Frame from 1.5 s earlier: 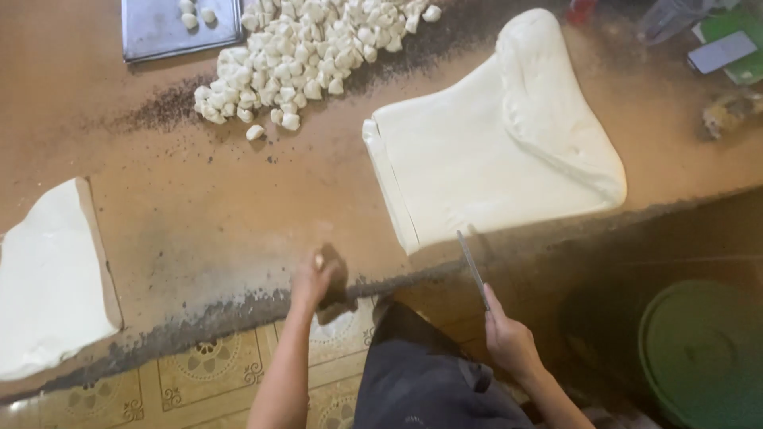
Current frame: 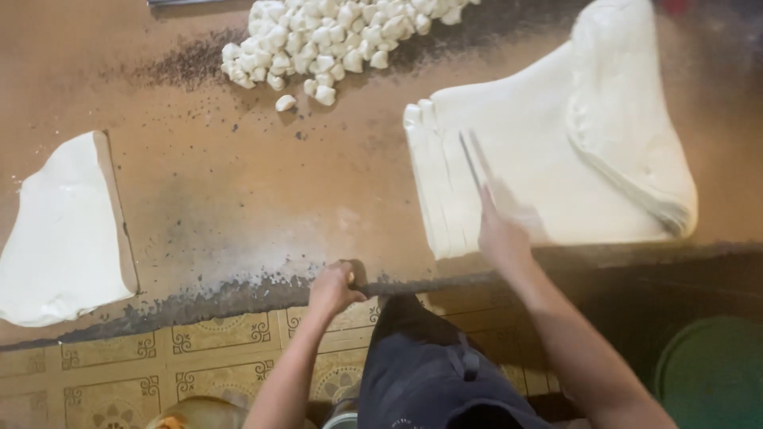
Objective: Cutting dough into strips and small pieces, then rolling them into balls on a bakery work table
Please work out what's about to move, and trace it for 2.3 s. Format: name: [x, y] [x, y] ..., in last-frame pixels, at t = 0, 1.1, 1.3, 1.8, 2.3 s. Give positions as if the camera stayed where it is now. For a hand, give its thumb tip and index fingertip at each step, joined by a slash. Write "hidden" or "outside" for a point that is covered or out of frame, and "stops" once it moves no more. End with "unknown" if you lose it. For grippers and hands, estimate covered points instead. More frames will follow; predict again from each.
metal knife: [473, 170] [509, 240] [477, 168] [479, 156] [555, 237]
small dough piece: [351, 276] [354, 280] [353, 277] [350, 276] [432, 265]
left hand: [361, 305]/[351, 283] [367, 304]/[357, 283] [363, 302]/[353, 284] [363, 301]/[351, 283] [449, 277]/[438, 260]
right hand: [481, 229]/[476, 186] [521, 295]/[520, 261] [482, 219]/[480, 190] [493, 201]/[484, 161] [542, 271]/[560, 242]

